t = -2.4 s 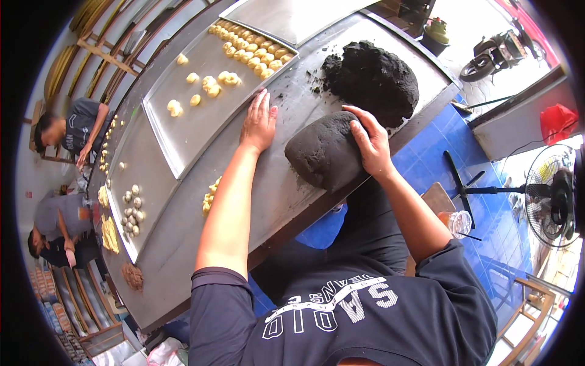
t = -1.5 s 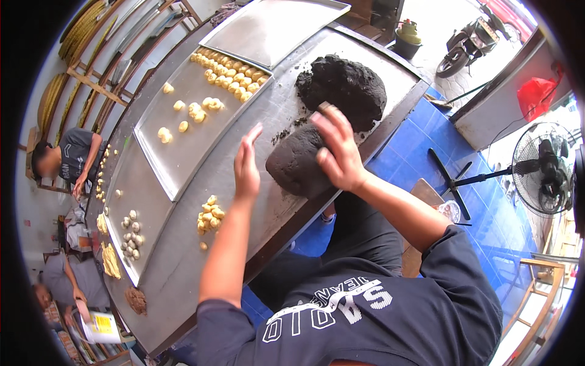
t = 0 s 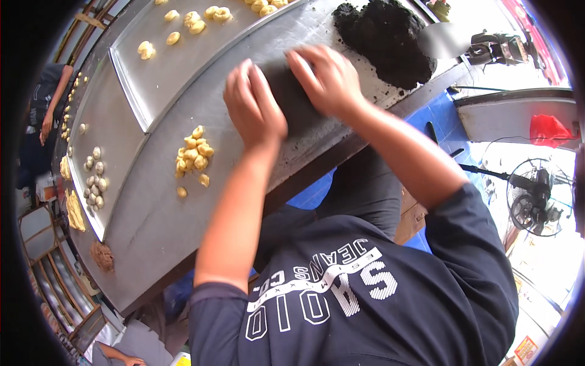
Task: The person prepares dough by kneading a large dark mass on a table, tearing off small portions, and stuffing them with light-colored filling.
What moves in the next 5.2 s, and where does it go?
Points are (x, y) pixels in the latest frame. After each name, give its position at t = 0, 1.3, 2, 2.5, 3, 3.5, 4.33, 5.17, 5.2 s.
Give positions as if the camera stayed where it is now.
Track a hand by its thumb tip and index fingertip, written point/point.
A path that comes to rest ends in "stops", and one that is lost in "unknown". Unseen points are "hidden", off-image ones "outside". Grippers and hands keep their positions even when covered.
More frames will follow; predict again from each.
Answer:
large smooth dark dough mass: (291, 96) (330, 97) (317, 69) (302, 130) (265, 101) (268, 75) (259, 72) (279, 85) (279, 85)
left hand: (262, 72)/(250, 61) (320, 55)/(301, 52) (323, 20)/(304, 33) (219, 103)/(245, 86) (206, 71)/(241, 53) (250, 30)/(256, 20) (188, 163)/(170, 152) (201, 162)/(194, 135) (198, 159)/(191, 131)
right hand: (289, 62)/(293, 56) (347, 59)/(340, 50) (343, 46)/(341, 45) (314, 89)/(308, 88) (281, 107)/(283, 72) (267, 80)/(280, 49) (258, 108)/(244, 70) (320, 143)/(302, 125) (321, 144)/(301, 127)

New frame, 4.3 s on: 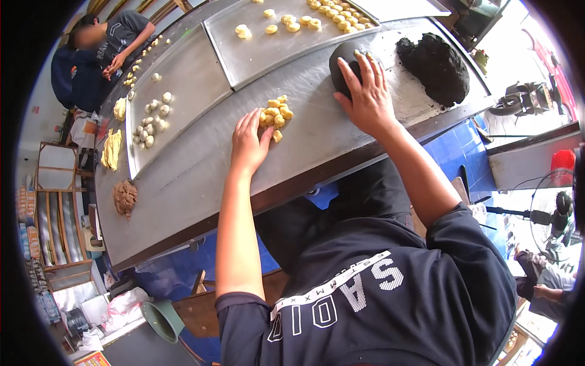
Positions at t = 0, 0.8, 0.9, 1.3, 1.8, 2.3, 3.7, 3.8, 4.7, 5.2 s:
large smooth dark dough mass: (349, 67) (362, 80) stops
pale dough wrapper: hidden hidden hidden hidden hidden hidden (300, 139) (298, 139) (306, 149) (303, 154)
left hand: (264, 125)/(251, 111) (281, 123)/(281, 102) (281, 119)/(281, 97) (259, 80)/(256, 78) (285, 141)/(269, 120) (268, 129)/(259, 117) (302, 137)/(297, 130) (297, 133)/(296, 127) (307, 150)/(303, 142) (303, 155)/(301, 150)
right hand: (340, 95)/(341, 61) (380, 136)/(371, 115) (380, 137)/(370, 117) (373, 122)/(366, 106) (382, 123)/(371, 105) (375, 133)/(374, 128) (368, 136)/(366, 127) (370, 128)/(368, 122) (367, 135)/(372, 126) (359, 132)/(366, 125)

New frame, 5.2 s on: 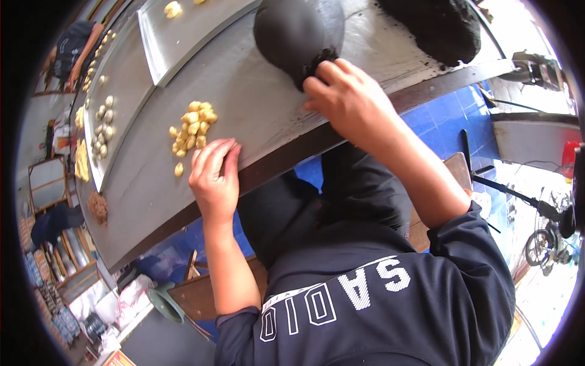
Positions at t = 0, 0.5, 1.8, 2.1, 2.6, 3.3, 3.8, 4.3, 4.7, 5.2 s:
pale dough wrapper: (235, 146) hidden (235, 150) (243, 128) (247, 139) (240, 142) (251, 156) (261, 158) (228, 152) (248, 136)
small dark dough portion: (323, 97) (316, 97) (296, 111) (256, 134) (251, 152) (243, 141) (251, 155) (257, 160) hidden hidden
left hand: (236, 147)/(231, 142) (245, 74)/(230, 92) (223, 147)/(219, 142) (226, 131)/(218, 115) (273, 141)/(254, 128) (237, 134)/(254, 130) (290, 165)/(260, 154) (297, 162)/(270, 155) (251, 145)/(243, 156) (256, 138)/(252, 119)
right hand: (309, 106)/(317, 94) (316, 110)/(320, 101) (305, 120)/(296, 100) (268, 146)/(263, 130) (270, 164)/(260, 153) (317, 97)/(314, 91) (289, 127)/(289, 105) (278, 144)/(269, 132) (304, 113)/(305, 106) (317, 97)/(305, 86)

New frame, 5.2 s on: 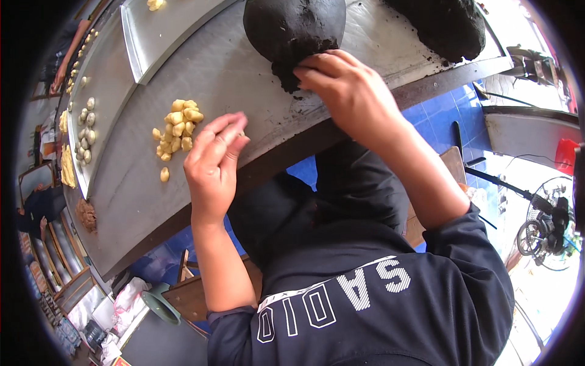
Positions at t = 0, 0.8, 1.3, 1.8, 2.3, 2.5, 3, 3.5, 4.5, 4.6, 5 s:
pale dough wrapper: (239, 135) (244, 150) (239, 148) (202, 152) (233, 155) (234, 159) (224, 156) (213, 154) (242, 148) stops
left hand: (247, 137)/(243, 116) (247, 153)/(228, 116) (247, 168)/(227, 130) (209, 150)/(218, 137) (277, 165)/(238, 148) (285, 177)/(247, 149) (266, 148)/(244, 151) (232, 131)/(236, 157) (239, 147)/(229, 117) (239, 149)/(230, 122) (246, 150)/(222, 123)
right hand: (315, 91)/(303, 79) (310, 112)/(301, 102) (319, 109)/(307, 95) (308, 112)/(306, 106) (269, 124)/(259, 116) (262, 164)/(256, 146) (296, 106)/(292, 87) (316, 99)/(306, 90) (295, 103)/(293, 98) (299, 108)/(298, 104) (309, 110)/(299, 104)

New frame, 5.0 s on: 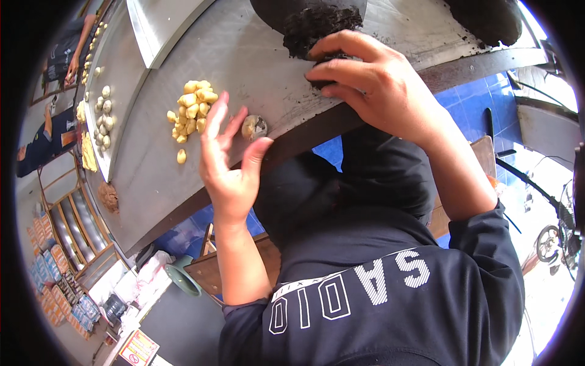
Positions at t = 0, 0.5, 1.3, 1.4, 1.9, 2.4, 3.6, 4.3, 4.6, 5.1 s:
small yellow dough piece: (181, 156) (180, 156) (179, 156) (172, 156) (176, 153) hidden (173, 168) stops
yellow dough piece with dark speck: hidden hidden hidden hidden hidden hidden (225, 118) (210, 129) (202, 134) (191, 142)
small yellow dough piece: hidden hidden hidden hidden hidden hidden (167, 151) (167, 151) (161, 170) (181, 155)
left hand: (264, 130)/(236, 102) (246, 96)/(242, 99) (180, 149)/(172, 147) (178, 153)/(171, 149) (185, 138)/(172, 134) (181, 139)/(174, 136) (210, 127)/(228, 126) (171, 165)/(167, 158) (163, 166)/(165, 157) (180, 153)/(200, 138)
right hand: (331, 87)/(319, 80) (320, 87)/(315, 72) (328, 85)/(324, 77) (322, 82)/(325, 74) (330, 78)/(324, 59) (310, 86)/(290, 67) (228, 136)/(210, 116) (198, 127)/(189, 129) (176, 143)/(174, 139) (187, 158)/(168, 148)

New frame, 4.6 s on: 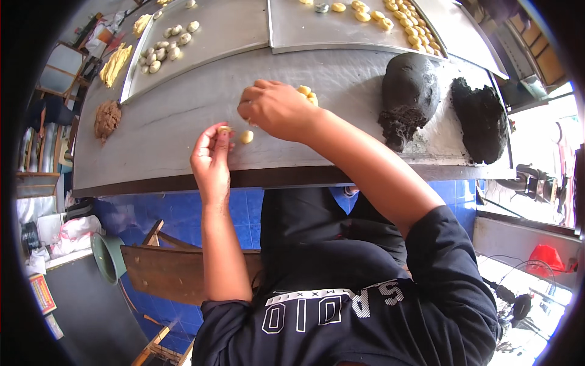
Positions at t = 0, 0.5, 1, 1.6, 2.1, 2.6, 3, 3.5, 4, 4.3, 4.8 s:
small yellow dough piece: (247, 137) (247, 137) (266, 131) hidden hidden hidden (267, 135) (315, 148) (323, 137) hidden hidden
yellow dough piece with dark speck: (302, 130) (293, 129) (330, 128) (330, 128) (330, 128) (330, 128) (330, 128) (330, 128) (330, 128) (333, 126) (336, 125)
small yellow dough piece: (224, 131) (288, 131) (336, 100) hidden hidden (359, 100) stops
small yellow dough piece: hidden hidden hidden hidden hidden (305, 132) (330, 103) (345, 97) stops
left hand: (224, 129)/(227, 124) (278, 130)/(291, 131) (268, 135)/(267, 124) (278, 124)/(270, 118) (288, 125)/(283, 112) (294, 129)/(303, 130) (253, 131)/(251, 125) (311, 151)/(312, 142) (324, 142)/(323, 131) (335, 129)/(331, 115) (334, 131)/(333, 120)
right hand: (250, 121)/(249, 117) (290, 137)/(283, 119) (341, 109)/(339, 93) (305, 115)/(299, 109) (310, 91)/(308, 74) (306, 140)/(294, 121) (330, 109)/(328, 97) (390, 147)/(388, 134) (381, 148)/(378, 140) (379, 145)/(378, 140) (374, 136)/(374, 121)

